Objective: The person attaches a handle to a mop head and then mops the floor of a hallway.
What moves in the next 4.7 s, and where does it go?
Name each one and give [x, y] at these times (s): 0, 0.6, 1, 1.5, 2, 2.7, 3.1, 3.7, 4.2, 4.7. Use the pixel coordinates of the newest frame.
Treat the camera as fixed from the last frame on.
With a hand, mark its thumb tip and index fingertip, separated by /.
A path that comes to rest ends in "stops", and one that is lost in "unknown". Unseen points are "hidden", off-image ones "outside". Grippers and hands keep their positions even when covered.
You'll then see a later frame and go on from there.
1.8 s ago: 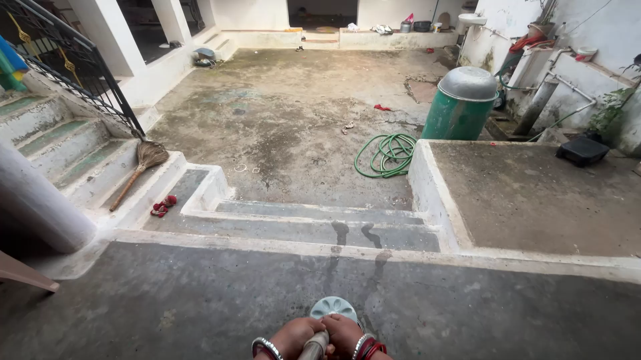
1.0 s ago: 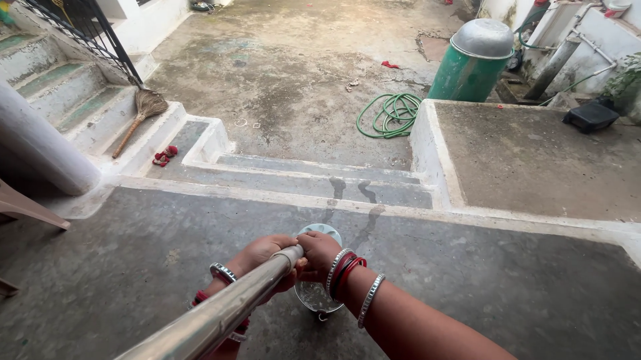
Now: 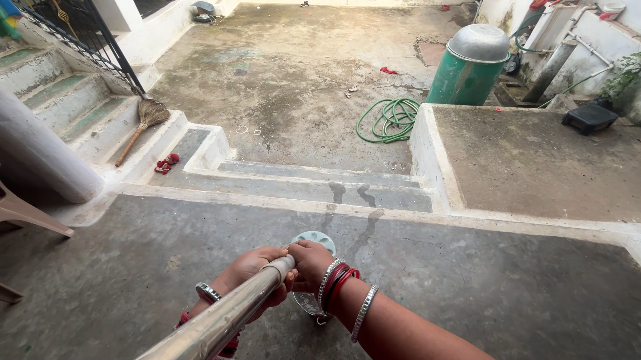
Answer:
spin mop with steel handle and round pale green head: [279, 268] [277, 268] [278, 269] [260, 261] [224, 259] [167, 242] [159, 223] [168, 211] [177, 223] [161, 223]
left hand: [284, 254]/[296, 267] [280, 254]/[292, 272] [281, 255]/[293, 273] [263, 242]/[278, 254] [205, 236]/[234, 262] [217, 239]/[248, 238] [210, 223]/[217, 227] [163, 194]/[176, 210] [90, 184]/[116, 215] [74, 181]/[104, 218]
right hand: [290, 247]/[282, 252] [288, 247]/[280, 252] [288, 248]/[280, 252] [282, 242]/[282, 250] [276, 236]/[275, 245] [201, 232]/[203, 258] [251, 229]/[277, 226] [317, 228]/[280, 234] [301, 218]/[268, 218] [285, 220]/[259, 219]

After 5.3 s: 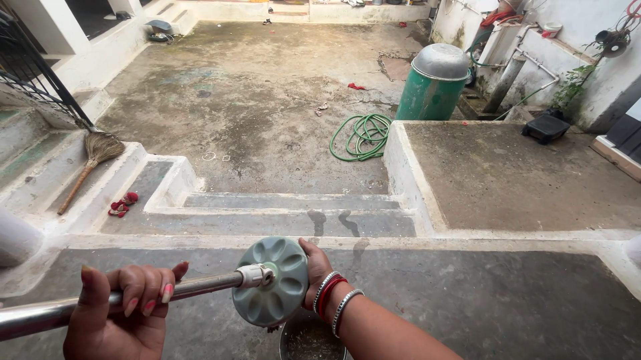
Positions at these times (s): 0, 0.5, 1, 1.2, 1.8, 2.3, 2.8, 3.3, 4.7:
spin mop with steel handle and round pale green head: [185, 289] [181, 287] [177, 296] [178, 294] [174, 296] [167, 302] [163, 297] [165, 305] [153, 293]
left hand: [75, 267]/[122, 309] [95, 253]/[106, 292] [73, 268]/[99, 315] [78, 263]/[100, 311] [17, 276]/[71, 322] [16, 268]/[66, 315] outside/[71, 325] outside/[59, 326] [9, 268]/[68, 316]
right hand: [301, 239]/[269, 255] [301, 255]/[279, 257] [297, 243]/[277, 248] [293, 237]/[266, 254] [297, 249]/[280, 256] [275, 247]/[259, 266] [283, 260]/[257, 265] [270, 242]/[257, 261] [270, 244]/[253, 252]

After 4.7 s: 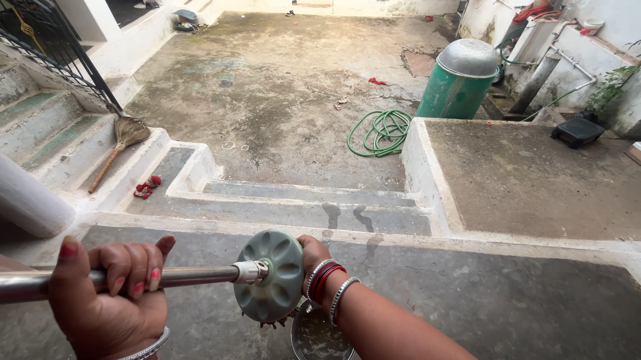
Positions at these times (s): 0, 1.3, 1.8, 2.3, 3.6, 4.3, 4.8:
spin mop with steel handle and round pale green head: [182, 276] [180, 265] [175, 283] [176, 277] [131, 297] [81, 253] [125, 196]
left hand: [61, 241]/[108, 292] [87, 220]/[105, 271] [37, 253]/[86, 294] [28, 251]/[81, 298] [110, 256]/[123, 302] [143, 255]/[152, 295] [140, 289]/[118, 273]
right hand: [295, 239]/[277, 244] [301, 235]/[284, 240] [292, 241]/[276, 249] [291, 242]/[275, 251] [208, 278]/[211, 305] [163, 284]/[159, 308] [47, 343]/[45, 333]

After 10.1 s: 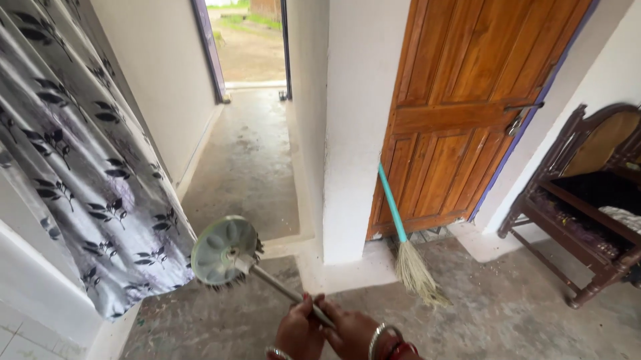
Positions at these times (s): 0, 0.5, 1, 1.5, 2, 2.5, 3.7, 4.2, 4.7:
spin mop with steel handle and round pale green head: [272, 282] [274, 218] [250, 210] [245, 179] [244, 160] [240, 149] [233, 141] [236, 146] [245, 120]
left hand: [304, 300]/[313, 300] [290, 233]/[301, 236] [265, 224]/[274, 229] [257, 193]/[266, 196] [257, 171]/[266, 176] [250, 159]/[257, 162] [241, 147]/[248, 149] [246, 156]/[251, 160] [250, 128]/[253, 130]
right hand: [327, 334]/[321, 308] [297, 259]/[293, 235] [267, 243]/[265, 224] [265, 209]/[260, 192] [265, 183]/[259, 170] [257, 176]/[255, 164] [253, 155]/[247, 159] unknown

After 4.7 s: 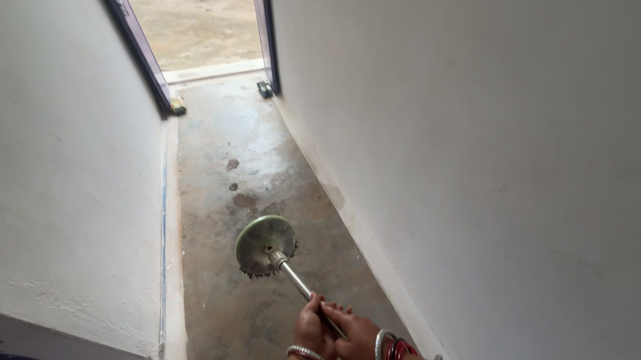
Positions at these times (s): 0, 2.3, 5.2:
spin mop with steel handle and round pale green head: [293, 278] [357, 312] [356, 292]
left hand: [313, 295]/[324, 302] [359, 342]/[364, 344] [368, 300]/[361, 302]
right hand: [339, 335]/[322, 304] [374, 352]/[373, 341] [380, 357]/[380, 339]

